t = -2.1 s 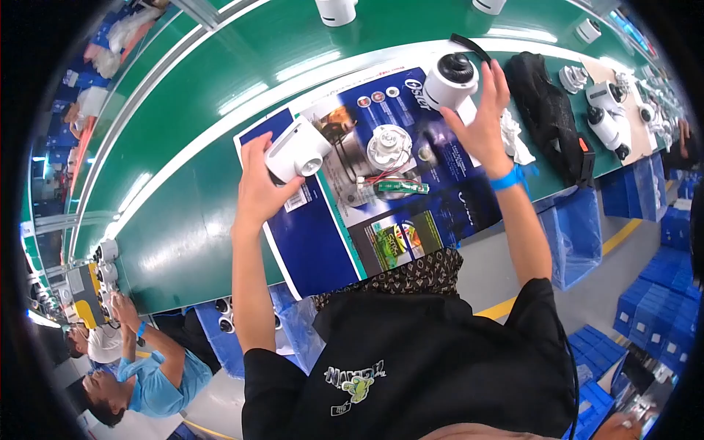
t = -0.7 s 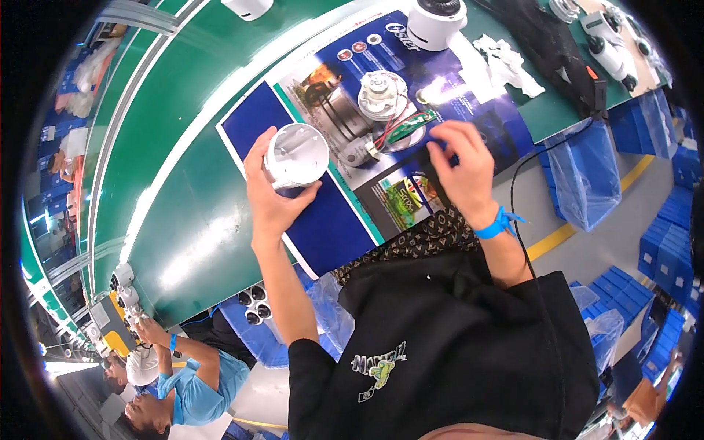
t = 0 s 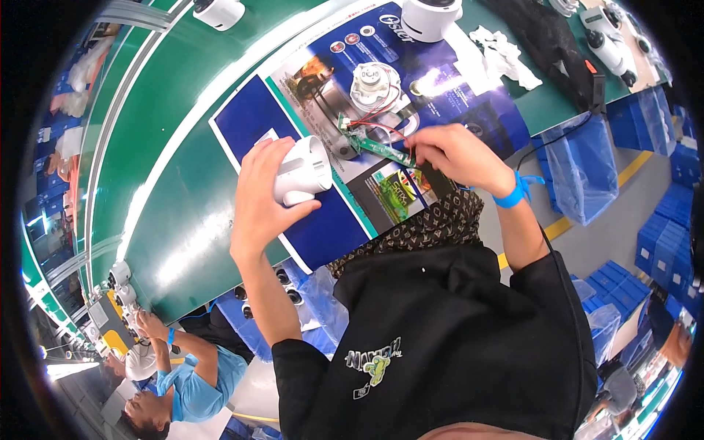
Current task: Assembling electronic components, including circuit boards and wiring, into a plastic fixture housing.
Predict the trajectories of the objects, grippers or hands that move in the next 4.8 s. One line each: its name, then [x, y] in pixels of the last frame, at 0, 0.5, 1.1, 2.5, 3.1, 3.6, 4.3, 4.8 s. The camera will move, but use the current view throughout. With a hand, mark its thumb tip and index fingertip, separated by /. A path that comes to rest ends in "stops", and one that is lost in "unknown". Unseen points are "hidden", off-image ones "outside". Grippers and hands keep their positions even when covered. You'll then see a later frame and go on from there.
white cylindrical plastic housing: [299, 170] [303, 172] [301, 169] [301, 185] [294, 176] [317, 177] [320, 181] [319, 183]
narrow green LED circuit board: [386, 152] [393, 170] [392, 181] [385, 164] [370, 173] [354, 181] [349, 193] [340, 194]
left hand: [309, 201]/[291, 143] [316, 202]/[295, 146] [314, 198]/[291, 144] [310, 215]/[270, 156] [293, 204]/[294, 145] [330, 213]/[309, 141] [332, 217]/[310, 147] [332, 218]/[308, 149]
right hand: [422, 154]/[408, 147] [392, 157]/[357, 150] [405, 182]/[405, 159] [393, 169]/[387, 159] [378, 183]/[376, 174] [364, 191]/[357, 178] [362, 212]/[357, 200] [358, 217]/[357, 208]

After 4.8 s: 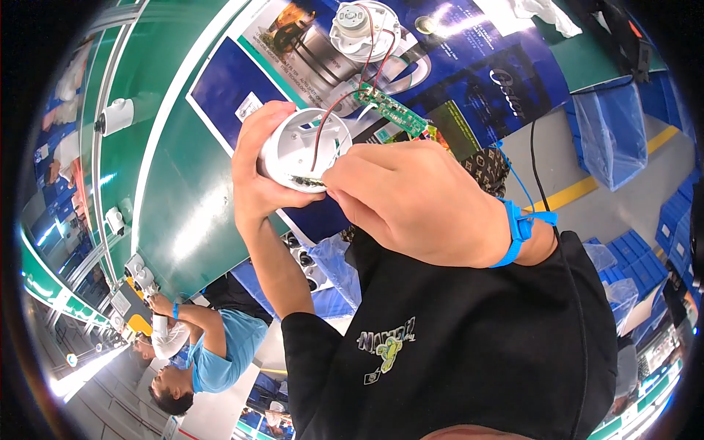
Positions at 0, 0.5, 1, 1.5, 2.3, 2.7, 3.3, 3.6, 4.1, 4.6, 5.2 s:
white cylindrical plastic housing: [306, 151] [303, 149] [301, 149] [299, 152] [317, 133] [315, 135] [324, 126] [325, 125] [333, 124] [325, 127] [316, 189]
white motor assembly with wires: [364, 30] [364, 30] [364, 30] [364, 30] [364, 30] [364, 30] [364, 30] [364, 30] [364, 30] [360, 60] [326, 105]
green control circuit board: [392, 110] [392, 110] hidden hidden [392, 116] [370, 108] [377, 99] [378, 98] [378, 99] [357, 107] [337, 178]
left hand: [327, 189]/[286, 114] [325, 185]/[287, 112] [330, 187]/[288, 114] [335, 188]/[290, 116] [338, 174]/[298, 99] [338, 176]/[296, 99] [345, 165]/[313, 86] [345, 167]/[317, 82] [345, 172]/[331, 79] [331, 176]/[305, 84] [311, 214]/[294, 147]
right hand: [350, 196]/[345, 187] [326, 187]/[311, 177] [316, 179]/[325, 182] [316, 172]/[326, 176] [403, 130]/[403, 117] [397, 112]/[391, 102] [405, 101]/[400, 92] [401, 97]/[399, 94] [389, 101]/[373, 97] [366, 99]/[360, 127] [340, 171]/[356, 185]

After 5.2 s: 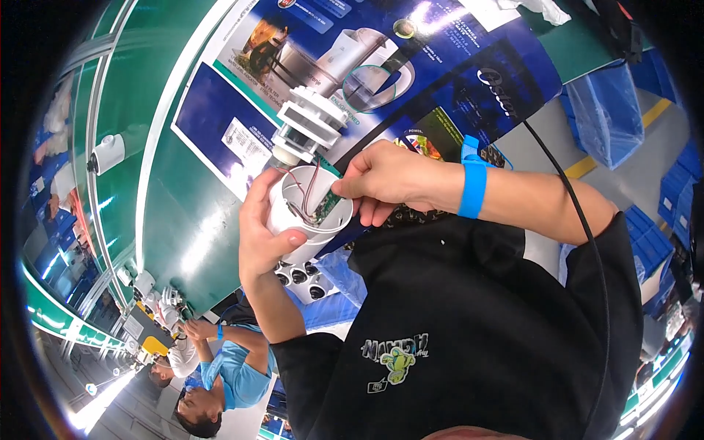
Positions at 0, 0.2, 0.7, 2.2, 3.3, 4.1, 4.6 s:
white cylindrical plastic housing: [309, 209] [310, 211] [305, 209] [331, 254] [345, 280] [342, 207] [363, 261]
white motor assembly with wires: [308, 124] [322, 134] [330, 131] [342, 239] [383, 305] [309, 195] [336, 273]
left hand: [307, 237]/[282, 168] [313, 236]/[278, 164] [309, 229]/[278, 161] [295, 262]/[331, 164] [334, 328]/[378, 208] [256, 329]/[222, 165] [401, 326]/[376, 274]
right hand: [331, 189]/[349, 201] [329, 195]/[348, 204] [379, 170]/[382, 119] [368, 211]/[313, 231] [419, 287]/[354, 315] [362, 247]/[294, 131] [370, 242]/[312, 203]

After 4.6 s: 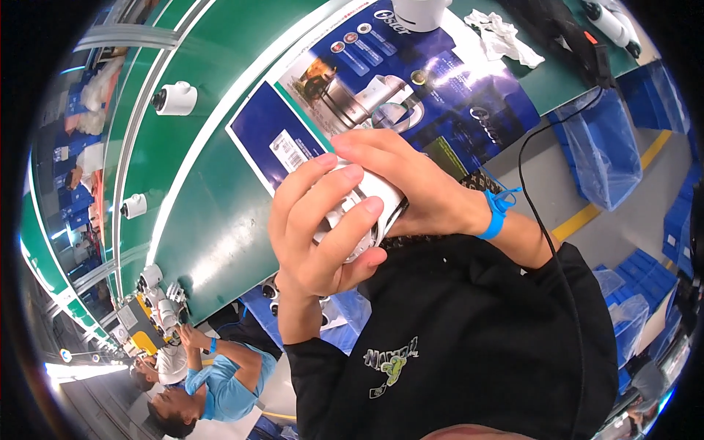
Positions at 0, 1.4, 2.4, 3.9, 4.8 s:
white cylindrical plastic housing: [365, 207] [354, 166] [390, 180] [242, 38] [168, 74]
white motor assembly with wires: [343, 222] [346, 147] [361, 206] hidden hidden
left hand: [391, 252]/[374, 199] [381, 192]/[335, 124] [396, 222]/[377, 154] [261, 47]/[220, 36] [356, 108]/[326, 83]
right hand: [372, 224]/[338, 152] [372, 206]/[342, 122] [391, 227]/[387, 117] [402, 110]/[399, 90] [486, 63]/[472, 59]

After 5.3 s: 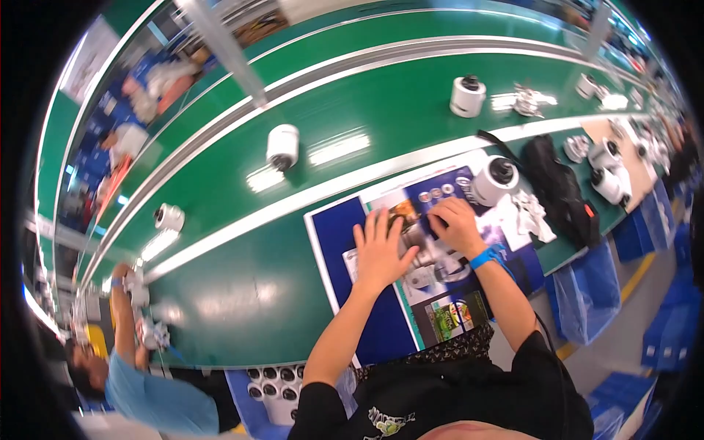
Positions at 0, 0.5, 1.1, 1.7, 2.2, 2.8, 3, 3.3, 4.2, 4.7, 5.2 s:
white cylindrical plastic housing: [468, 97] [468, 97] [468, 97] [468, 97] [468, 97] [468, 97] [468, 97] [468, 97] [352, 130] [417, 217] [420, 247]
left hand: [414, 249]/[398, 219] [408, 252]/[393, 222] [405, 251]/[392, 220] [405, 248]/[396, 224] [459, 251]/[454, 236] [433, 226]/[427, 221] [427, 226]/[421, 220] [420, 228]/[417, 215] [344, 128]/[337, 106] [352, 231]/[339, 212] [405, 274]/[387, 230]
right hand: [435, 213]/[435, 211] [435, 211]/[435, 210] [479, 209]/[472, 215] [472, 224]/[466, 229] [455, 239]/[446, 239] [473, 215]/[462, 225] [471, 217]/[461, 225] [465, 237]/[457, 224] [469, 219]/[459, 205] [420, 241]/[409, 200] [448, 243]/[433, 217]

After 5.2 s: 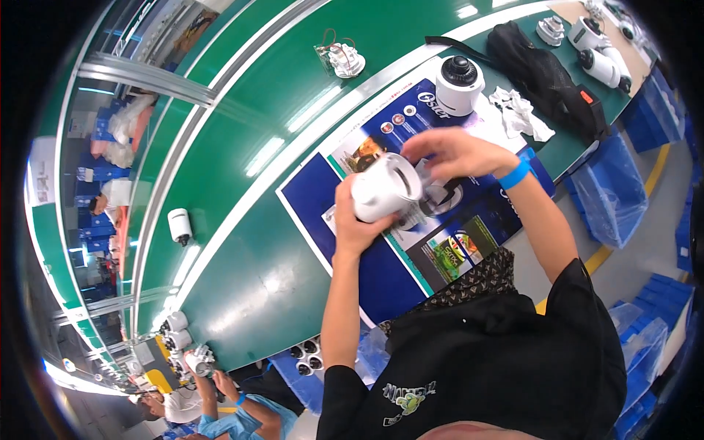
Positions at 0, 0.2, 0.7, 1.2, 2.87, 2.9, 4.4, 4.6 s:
white cylindrical plastic housing: [385, 188] [384, 183] [366, 186] [374, 190] [368, 214] [373, 213] [360, 217] [358, 214]
white motor assembly with wires: [347, 60] [347, 60] [347, 60] [348, 70] [431, 148] stops
narrow green LED circuit board: hidden hidden hidden [322, 88] [423, 210] [423, 211] [399, 210] [393, 208]
green control circuit board: [323, 56] [323, 56] [323, 56] [319, 72] [408, 154] stops
left hand: [397, 215]/[360, 175] [395, 215]/[357, 173] [401, 222]/[368, 174] [402, 223]/[373, 173] [365, 246]/[332, 200] [366, 245]/[335, 195] [314, 213]/[334, 185] [315, 212]/[330, 181]
right hand: [430, 170]/[404, 145] [407, 104]/[402, 83] [345, 84]/[355, 44] [337, 102]/[339, 53] [431, 218]/[425, 200] [430, 218]/[424, 198] [405, 207]/[406, 207] [399, 203]/[399, 206]

